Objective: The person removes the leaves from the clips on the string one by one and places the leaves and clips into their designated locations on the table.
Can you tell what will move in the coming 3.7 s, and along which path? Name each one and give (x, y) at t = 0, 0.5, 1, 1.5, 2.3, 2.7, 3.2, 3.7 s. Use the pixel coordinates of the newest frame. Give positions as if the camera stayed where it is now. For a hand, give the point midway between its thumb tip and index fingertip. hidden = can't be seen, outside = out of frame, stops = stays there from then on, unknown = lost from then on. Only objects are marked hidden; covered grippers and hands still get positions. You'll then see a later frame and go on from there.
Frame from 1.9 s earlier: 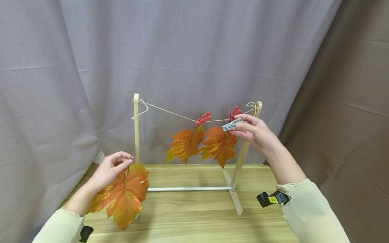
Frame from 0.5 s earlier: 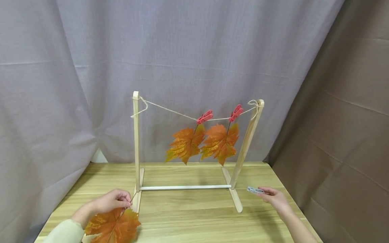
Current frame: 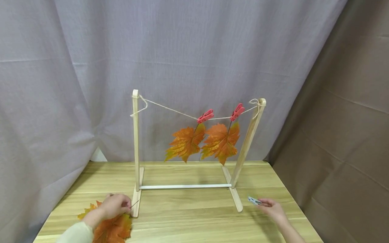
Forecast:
light blue clothespin: (255, 201) (249, 208) (247, 219) stops
left hand: (137, 210) (142, 207) (143, 208) (141, 210) (145, 178) (153, 161) (169, 142) (185, 128)
right hand: (263, 202) (258, 210) (256, 220) (257, 216) (259, 165) (253, 148) (243, 132) (231, 119)

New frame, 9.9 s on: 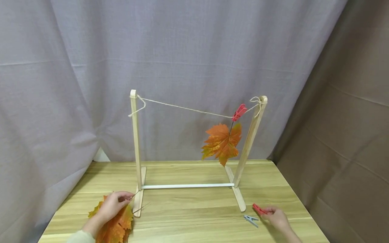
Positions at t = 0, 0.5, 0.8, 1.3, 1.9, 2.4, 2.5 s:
orange maple leaf: (114, 223) (113, 226) (113, 226) (121, 234) stops
left hand: (140, 197) (138, 204) (138, 205) (142, 184) (168, 155) (192, 137) (197, 135)
right hand: (268, 214) (266, 217) (267, 215) (275, 186) (278, 139) (281, 112) (279, 108)

